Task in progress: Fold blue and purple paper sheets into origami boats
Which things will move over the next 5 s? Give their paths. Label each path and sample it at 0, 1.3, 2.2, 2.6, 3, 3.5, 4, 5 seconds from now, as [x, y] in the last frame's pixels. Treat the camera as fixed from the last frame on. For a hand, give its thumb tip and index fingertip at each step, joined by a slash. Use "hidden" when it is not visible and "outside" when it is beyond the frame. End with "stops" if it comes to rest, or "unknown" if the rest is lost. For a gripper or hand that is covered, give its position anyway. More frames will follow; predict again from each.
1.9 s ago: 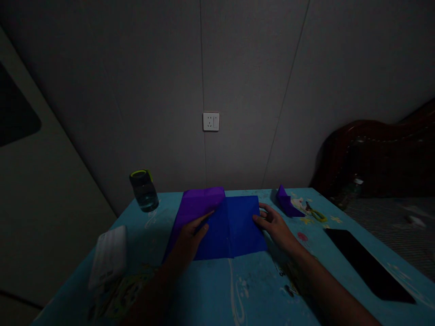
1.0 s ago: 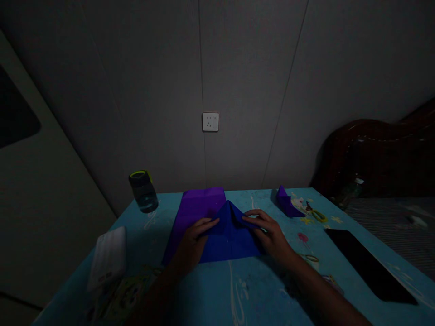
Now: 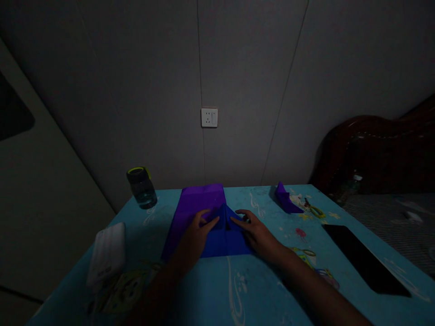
blue origami paper: [226, 235] [222, 240] [226, 232] [228, 223] [228, 221] [226, 214] [228, 215] [234, 215]
left hand: [204, 229]/[219, 218] [212, 240]/[218, 233] [212, 232]/[209, 219] [211, 224]/[209, 220] [210, 224]/[207, 221] [197, 216]/[194, 208] [202, 217]/[201, 209] [205, 222]/[208, 221]
right hand: [245, 230]/[229, 219] [233, 235]/[229, 230] [246, 223]/[246, 225] [253, 210]/[260, 205] [248, 214]/[244, 210] [247, 214]/[251, 226] [249, 213]/[250, 222] [256, 210]/[255, 209]

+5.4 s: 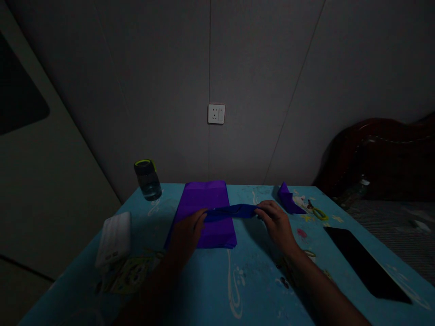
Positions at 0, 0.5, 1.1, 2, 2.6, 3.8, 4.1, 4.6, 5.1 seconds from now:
blue origami paper: [232, 212] [233, 213] [231, 208] [228, 203] [226, 204] [219, 216] [225, 226] [231, 230] [232, 233]
left hand: [205, 216]/[208, 210] [205, 217]/[208, 208] [202, 215]/[208, 214] [204, 213]/[203, 207] [207, 217]/[210, 212] [209, 215]/[211, 209] [214, 222]/[217, 216] [220, 226]/[226, 223] [218, 223]/[221, 212]
right hand: [255, 209]/[254, 210] [258, 211]/[254, 209] [257, 210]/[255, 210] [252, 208]/[253, 211] [247, 216]/[245, 213] [233, 231]/[234, 213] [238, 240]/[232, 219] [242, 224]/[240, 228] [243, 217]/[244, 209]

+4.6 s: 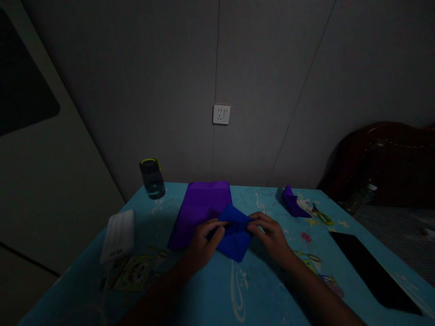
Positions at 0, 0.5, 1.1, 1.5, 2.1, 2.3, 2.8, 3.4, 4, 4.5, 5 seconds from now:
blue origami paper: [235, 232] [236, 234] [237, 228] [237, 226] [234, 222] [233, 223] [233, 223] [228, 229] [234, 236] [237, 247] [237, 244]
left hand: [224, 227]/[230, 225] [223, 224]/[226, 212] [233, 237]/[228, 213] [234, 236]/[239, 246] [228, 230]/[224, 225] [227, 230]/[221, 223] [230, 236]/[222, 217] [238, 248]/[221, 207] [235, 248]/[232, 224] [237, 242]/[235, 243] [225, 228]/[226, 228]
right hand: [247, 226]/[244, 230] [248, 219]/[249, 211] [243, 229]/[241, 227] [244, 227]/[243, 222] [240, 230]/[245, 236] [240, 229]/[245, 236] [239, 229]/[241, 232] [243, 241]/[233, 219] [237, 244]/[233, 227] [239, 237]/[247, 251] [250, 221]/[251, 233]

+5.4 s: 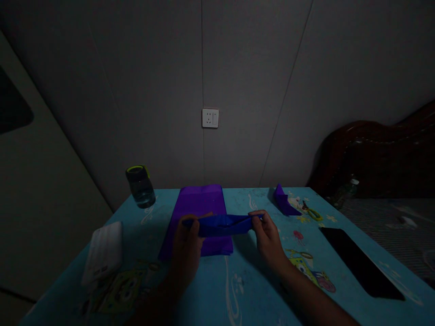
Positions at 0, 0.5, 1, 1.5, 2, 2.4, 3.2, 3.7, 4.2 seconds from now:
blue origami paper: [223, 225] [215, 227] [223, 243] [218, 237] [210, 233] [203, 234] [206, 232] [217, 248] [224, 242]
left hand: [197, 220]/[195, 218] [215, 233]/[214, 218] [229, 248]/[232, 231] [214, 225]/[219, 227] [200, 218]/[206, 221] [189, 212]/[192, 213] [202, 217]/[205, 219] [220, 227]/[221, 230] [225, 234]/[229, 234]
right hand: [253, 215]/[249, 217] [242, 230]/[240, 218] [233, 240]/[233, 230] [228, 239]/[228, 252] [222, 248]/[214, 263] [228, 243]/[214, 277] [219, 255]/[216, 272] [217, 257]/[228, 274] [226, 243]/[238, 264]

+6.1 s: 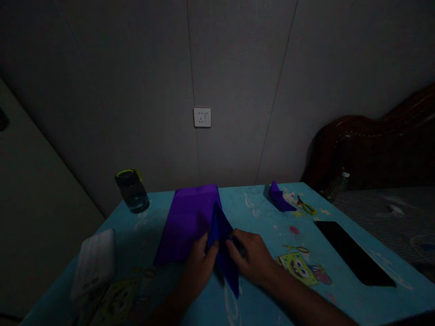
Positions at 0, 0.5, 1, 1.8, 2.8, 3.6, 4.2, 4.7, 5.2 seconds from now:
blue origami paper: [223, 245] [213, 239] [213, 221] [262, 198] stops
purple origami paper: [192, 219] [192, 219] [192, 219] [192, 219] [192, 219] [197, 224] [207, 224] [213, 230] [218, 246]
left hand: [221, 239]/[223, 231] [207, 234]/[211, 227] [203, 224]/[203, 218] [203, 223]/[210, 223] [176, 221]/[175, 216] [180, 215]/[177, 211] [188, 218]/[188, 210] [193, 220]/[192, 213] [185, 214]/[197, 219]
right hand: [227, 243]/[230, 247] [219, 263]/[218, 238] [230, 241]/[227, 241] [268, 206]/[269, 210] [233, 225]/[231, 230] [230, 242]/[224, 233] [242, 216]/[240, 208] [243, 217]/[241, 212] [248, 219]/[244, 220]

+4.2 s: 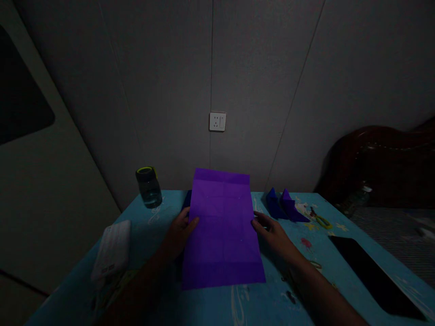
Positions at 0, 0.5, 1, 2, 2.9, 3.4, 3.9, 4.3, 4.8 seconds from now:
purple origami paper: [222, 225] [229, 230] [232, 247] [236, 231] [238, 239] [232, 245] [222, 246] stops
left hand: [200, 217]/[200, 210] [205, 220]/[203, 213] [197, 213]/[207, 219] [207, 222]/[205, 210] [212, 242]/[220, 227] [217, 244]/[223, 231] [213, 245]/[219, 237] [215, 259]/[225, 249] [212, 250]/[220, 242]
right hand: [252, 221]/[250, 213] [254, 222]/[251, 217] [258, 224]/[254, 226] [253, 222]/[250, 212] [249, 223]/[249, 216] [249, 234]/[237, 222] [229, 276]/[222, 240] [231, 270]/[224, 247] [234, 242]/[231, 235]

